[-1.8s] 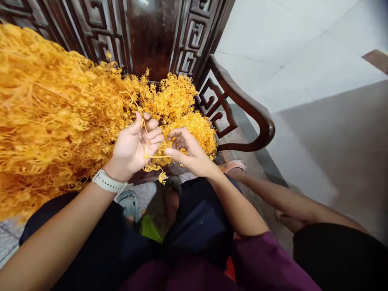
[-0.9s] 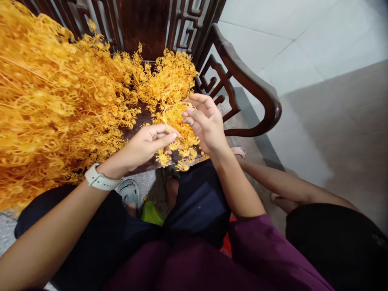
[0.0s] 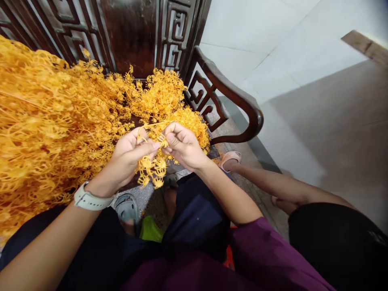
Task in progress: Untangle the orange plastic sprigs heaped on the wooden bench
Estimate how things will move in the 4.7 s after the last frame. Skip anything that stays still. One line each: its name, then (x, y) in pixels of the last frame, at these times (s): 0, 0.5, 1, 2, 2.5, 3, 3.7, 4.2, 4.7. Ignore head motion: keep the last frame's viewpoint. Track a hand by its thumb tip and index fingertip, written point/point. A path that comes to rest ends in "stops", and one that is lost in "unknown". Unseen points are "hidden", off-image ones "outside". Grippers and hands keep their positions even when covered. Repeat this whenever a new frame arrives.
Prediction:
orange plastic sprig: (153, 150) (151, 146) (153, 156) (146, 139) (144, 129) (144, 135) (142, 140) (146, 147) (152, 151)
left hand: (165, 144)/(144, 145) (160, 143)/(143, 142) (153, 152)/(133, 146) (147, 124)/(145, 129) (144, 125)/(140, 131) (139, 127)/(136, 137) (138, 121)/(139, 133) (147, 122)/(145, 136) (159, 139)/(149, 150)
right hand: (163, 136)/(168, 139) (165, 136)/(158, 138) (186, 125)/(181, 129) (157, 148)/(158, 147) (172, 116)/(174, 135) (163, 136)/(167, 140) (153, 145)/(155, 144) (156, 139)/(160, 138) (188, 115)/(181, 114)

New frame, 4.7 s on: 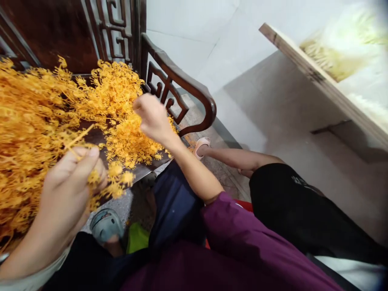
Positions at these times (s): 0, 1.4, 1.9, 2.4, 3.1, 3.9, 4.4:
orange plastic sprig: (100, 166) (74, 146) (90, 145) (94, 149) (86, 150) (69, 147) (65, 151)
left hand: (106, 149)/(97, 166) (81, 139)/(85, 140) (113, 156)/(98, 150) (103, 147)/(104, 153) (95, 163)/(79, 169) (85, 145)/(87, 161) (72, 149)/(62, 163)
right hand: (144, 114)/(136, 114) (153, 101)/(154, 107) (88, 138)/(106, 136) (94, 146)/(110, 148) (109, 142)/(115, 143) (86, 151)/(102, 159) (138, 118)/(146, 123)

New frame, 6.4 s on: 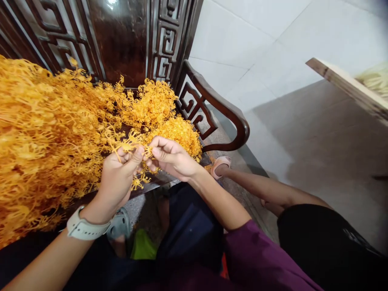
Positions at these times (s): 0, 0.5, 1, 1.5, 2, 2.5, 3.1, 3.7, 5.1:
orange plastic sprig: (133, 152) (132, 160) (128, 150) (132, 153) (141, 154) (128, 146) (136, 144) (144, 155) (140, 150)
left hand: (151, 145)/(144, 154) (149, 154)/(135, 164) (145, 149)/(132, 159) (150, 153)/(146, 150) (160, 156)/(153, 163) (143, 149)/(138, 151) (150, 150)/(147, 153) (162, 166)/(152, 176) (133, 135)/(137, 122)
right hand: (151, 153)/(153, 155) (144, 165)/(145, 162) (182, 119)/(185, 122) (192, 117)/(191, 127) (155, 157)/(159, 155) (170, 148)/(167, 142) (166, 142)/(165, 136) (153, 159)/(157, 157) (154, 156)/(154, 142)

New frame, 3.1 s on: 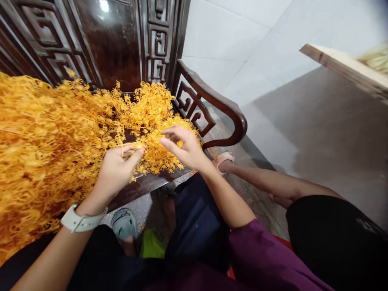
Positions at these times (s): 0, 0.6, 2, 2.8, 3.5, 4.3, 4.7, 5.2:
orange plastic sprig: (132, 147) (139, 157) (136, 153) (131, 172) (128, 168) (129, 165) (133, 178) (123, 176)
left hand: (146, 152)/(144, 155) (157, 166)/(149, 177) (128, 139)/(131, 126) (151, 164)/(149, 151) (142, 151)/(146, 148) (135, 144)/(140, 141) (149, 152)/(143, 170) (142, 147)/(135, 173)
right hand: (160, 143)/(159, 137) (147, 160)/(152, 158) (149, 157)/(148, 144) (141, 168)/(146, 173) (163, 150)/(163, 156) (136, 167)/(135, 157) (142, 165)/(149, 166) (154, 152)/(161, 156)

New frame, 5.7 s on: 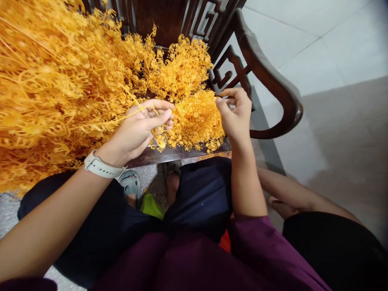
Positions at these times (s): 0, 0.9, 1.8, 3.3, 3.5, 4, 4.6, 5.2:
orange plastic sprig: (152, 117) (163, 129) (149, 125) (145, 97) (153, 97) (176, 80) (182, 104) (164, 70)
left hand: (171, 114)/(172, 108) (172, 104)/(174, 115) (163, 96)/(164, 103) (166, 103)/(154, 86) (174, 101)/(159, 86) (212, 86)/(194, 67) (205, 82)/(196, 48) (228, 61)/(192, 35)
right hand: (217, 99)/(218, 97) (170, 132)/(178, 128) (225, 95)/(233, 92) (220, 93)/(224, 88) (220, 94)/(218, 93) (207, 88)/(203, 92) (226, 110)/(212, 104) (231, 78)/(222, 90)

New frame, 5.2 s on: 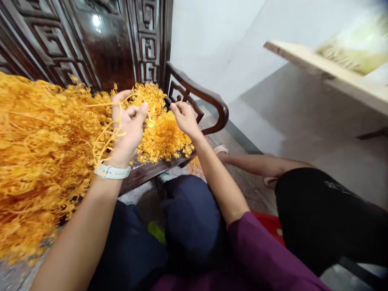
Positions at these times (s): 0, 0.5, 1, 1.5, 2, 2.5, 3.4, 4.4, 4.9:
orange plastic sprig: (121, 113) (130, 99) (136, 125) (153, 121) (139, 116) (157, 123) (185, 128) (218, 164) hidden
left hand: (152, 101)/(132, 94) (167, 105)/(146, 92) (148, 122)/(136, 115) (157, 127)/(144, 120) (144, 111)/(136, 114) (172, 129)/(161, 117) (187, 132)/(176, 135) (148, 113)/(135, 93) (137, 156)/(137, 157)
right hand: (170, 104)/(170, 112) (170, 110)/(172, 118) (152, 126)/(157, 127) (164, 125)/(165, 128) (171, 119)/(171, 121) (169, 120)/(168, 128) (192, 118)/(197, 122) (221, 162)/(217, 161) unknown

